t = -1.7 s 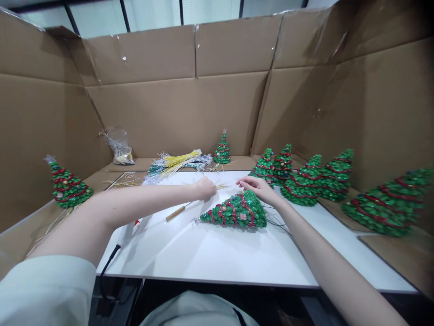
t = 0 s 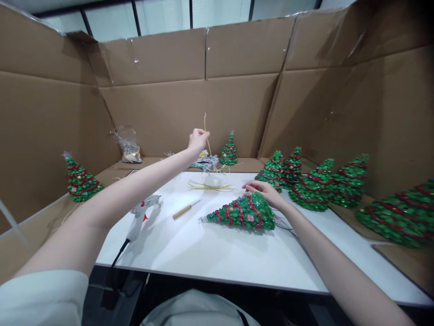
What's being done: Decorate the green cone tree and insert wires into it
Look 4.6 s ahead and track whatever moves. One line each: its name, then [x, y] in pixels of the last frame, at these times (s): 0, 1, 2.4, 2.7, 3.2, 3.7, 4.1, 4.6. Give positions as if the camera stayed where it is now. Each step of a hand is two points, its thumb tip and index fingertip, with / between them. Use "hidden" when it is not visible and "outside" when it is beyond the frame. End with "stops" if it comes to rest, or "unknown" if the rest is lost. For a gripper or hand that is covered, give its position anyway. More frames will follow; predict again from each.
thin yellow wire: [205, 134] [254, 145] [194, 195] [193, 190] [185, 200] [181, 208] [180, 212] [184, 217]
left hand: [209, 133]/[208, 135] [255, 148]/[253, 145] [198, 183]/[208, 202] [210, 193]/[204, 195] [206, 195]/[206, 195] [207, 196]/[204, 205] [212, 205]/[212, 204] [212, 211]/[214, 211]
right hand: [247, 187]/[244, 190] [248, 188]/[244, 190] [251, 183]/[243, 191] [243, 184]/[239, 191] [253, 181]/[242, 188] [255, 177]/[237, 186] [250, 198]/[238, 191] [252, 206]/[239, 194]

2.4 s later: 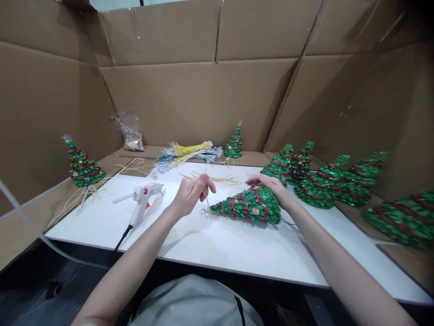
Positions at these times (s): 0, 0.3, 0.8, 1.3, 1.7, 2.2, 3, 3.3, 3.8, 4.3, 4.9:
green cone tree with red garland: [250, 206] [250, 206] [250, 206] [250, 206] [250, 206] [245, 207] [241, 205] [238, 205] stops
thin yellow wire: [199, 185] [198, 180] [189, 190] [184, 198] [184, 202] [187, 207] [185, 206] [186, 206] [192, 207] stops
left hand: [204, 173]/[214, 193] [217, 184]/[210, 186] [211, 186]/[211, 186] [213, 187]/[209, 196] [216, 196]/[216, 195] [216, 202]/[218, 202] [214, 199]/[219, 195] [214, 196]/[218, 193] [215, 198]/[218, 197] [216, 199]/[218, 202] [217, 197]/[219, 197]
right hand: [258, 175]/[248, 183] [250, 177]/[245, 183] [260, 174]/[248, 181] [263, 170]/[243, 178] [257, 191]/[243, 184] [258, 199]/[244, 187] [254, 206]/[242, 184] [253, 207]/[240, 178] [253, 203]/[241, 176] [254, 207]/[241, 175] [253, 200]/[242, 175]

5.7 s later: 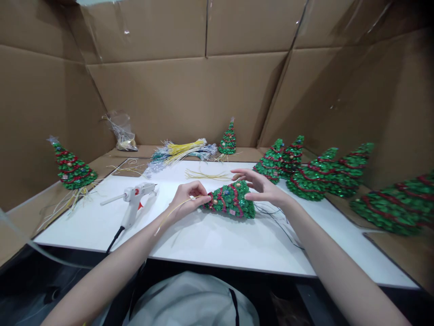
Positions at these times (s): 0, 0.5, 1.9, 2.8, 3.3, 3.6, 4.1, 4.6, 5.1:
green cone tree with red garland: [229, 201] [228, 201] [217, 197] stops
thin yellow wire: [186, 201] [187, 201] [180, 192] [181, 193] [180, 193] [180, 191] [184, 194] stops
left hand: [212, 198]/[205, 198] [211, 198]/[206, 198] [200, 192]/[199, 195] [197, 191]/[198, 193] [199, 192]/[194, 190] [196, 191]/[196, 193] [198, 197]/[193, 196] stops

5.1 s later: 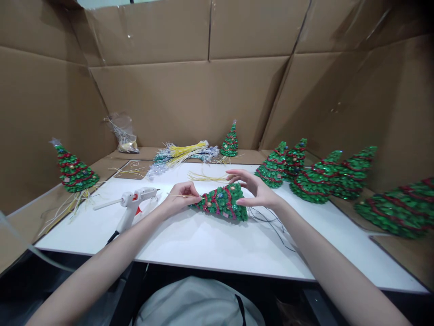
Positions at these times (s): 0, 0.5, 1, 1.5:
left hand: [202, 199]/[196, 198] [200, 197]/[199, 193] [197, 191]/[196, 188] [201, 193]/[198, 191]

